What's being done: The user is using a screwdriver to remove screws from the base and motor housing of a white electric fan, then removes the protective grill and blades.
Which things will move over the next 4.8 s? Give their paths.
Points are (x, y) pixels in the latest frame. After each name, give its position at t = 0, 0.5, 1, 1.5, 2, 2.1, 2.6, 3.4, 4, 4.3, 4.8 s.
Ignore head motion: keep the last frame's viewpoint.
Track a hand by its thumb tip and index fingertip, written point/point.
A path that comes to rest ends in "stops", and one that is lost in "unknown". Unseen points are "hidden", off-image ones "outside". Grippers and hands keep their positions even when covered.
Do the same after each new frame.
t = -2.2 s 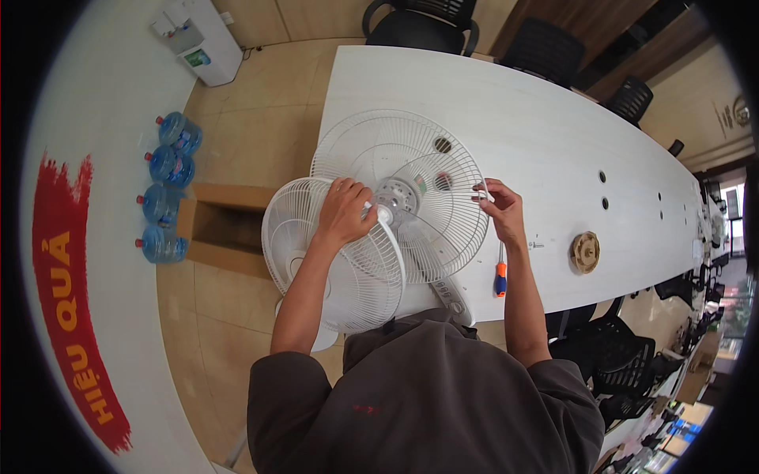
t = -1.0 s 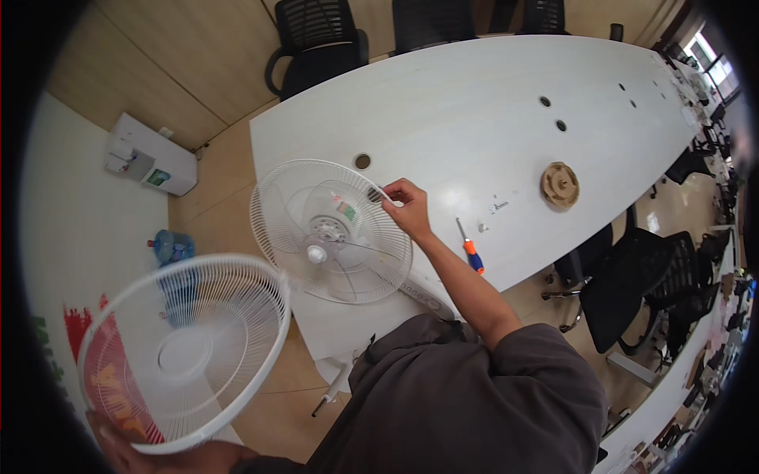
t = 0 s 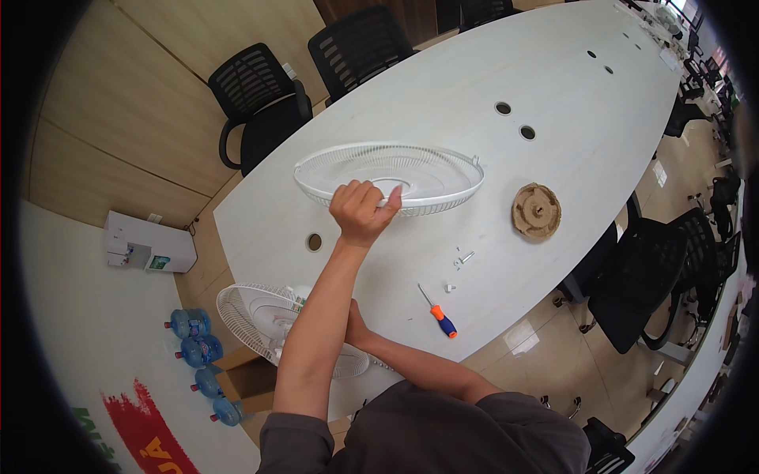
white fan body with rear grill: (285, 325) (291, 329) (306, 315) (328, 285) (333, 277) (329, 283) (326, 287) (325, 293) (323, 292) (323, 292) (311, 306)
white blade lock cap: (278, 357) (278, 357) (278, 357) (278, 357) (278, 357) (278, 357) (293, 330) (300, 327) (303, 321) (306, 319) (309, 315)
left hand: (391, 187)/(374, 207) (393, 241)/(377, 250) (290, 379)/(290, 380) (311, 351)/(313, 349) (281, 349)/(279, 352) (276, 352)/(277, 351) (271, 347)/(278, 336) (275, 353)/(279, 343) (272, 352)/(278, 343) (272, 353)/(278, 343) (290, 349)/(281, 344)
right hand: (315, 321)/(319, 302) (319, 317)/(321, 301) (332, 292)/(336, 285) (353, 255)/(362, 259) (377, 253)/(393, 245) (375, 259)/(388, 252) (313, 317)/(320, 298) (309, 324)/(318, 312) stops

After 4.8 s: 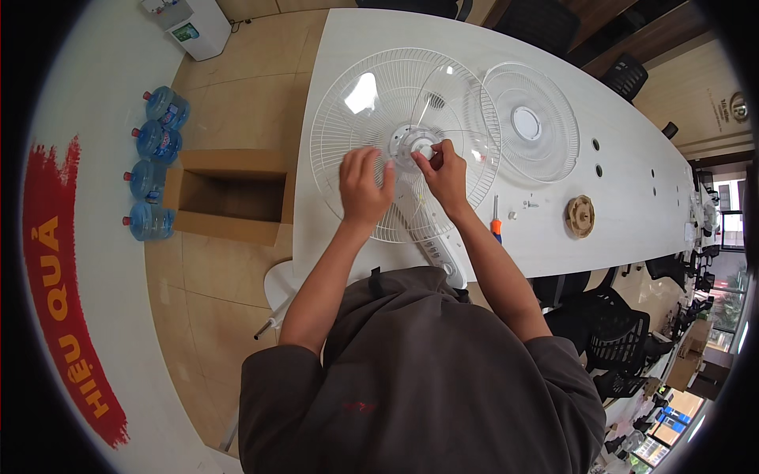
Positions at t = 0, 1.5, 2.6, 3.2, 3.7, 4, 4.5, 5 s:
white blade lock cap: (423, 148) (422, 154) (429, 154) (426, 151) (426, 153) (401, 150) (390, 143) (425, 156)
left hand: (392, 163)/(378, 153) (402, 153)/(395, 156) (413, 158)/(403, 160) (408, 157)/(399, 159) (406, 157)/(398, 159) (383, 157)/(382, 162) (370, 151)/(373, 155) (399, 156)/(395, 164)
right hand: (415, 155)/(433, 152) (460, 150)/(460, 151) (430, 148)/(444, 148) (434, 149)/(440, 160) (433, 169)/(453, 149) (404, 157)/(417, 155) (390, 173)/(407, 139) (429, 162)/(449, 135)

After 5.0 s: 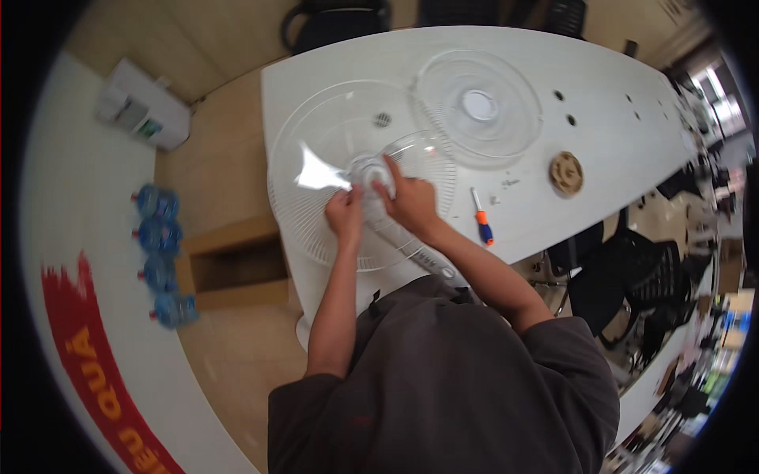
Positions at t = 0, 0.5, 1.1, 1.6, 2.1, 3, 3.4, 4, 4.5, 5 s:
white blade lock cap: (376, 179) (366, 178) (385, 171) (365, 177) (365, 176) (361, 180) (361, 183) (358, 184) (418, 167) (519, 206)
clear plastic fan blade: (372, 178) (368, 174) (369, 173) (368, 172) (368, 172) (367, 173) (368, 174) (367, 175) (367, 176) (353, 180)
left hand: (356, 187)/(357, 195) (355, 183)/(352, 189) (355, 181)/(352, 187) (355, 181)/(355, 190) (355, 181)/(356, 190) (358, 182)/(355, 189) (359, 183)/(356, 188) (356, 184)/(353, 190) (352, 188)/(351, 194) (337, 188)/(341, 197)
right hand: (378, 185)/(387, 153) (371, 192)/(372, 169) (375, 187)/(385, 160) (375, 182)/(368, 168) (375, 181)/(370, 164) (382, 181)/(367, 172) (384, 179)/(365, 179) (368, 190)/(369, 166) (420, 159)/(425, 146) (516, 202)/(523, 200)

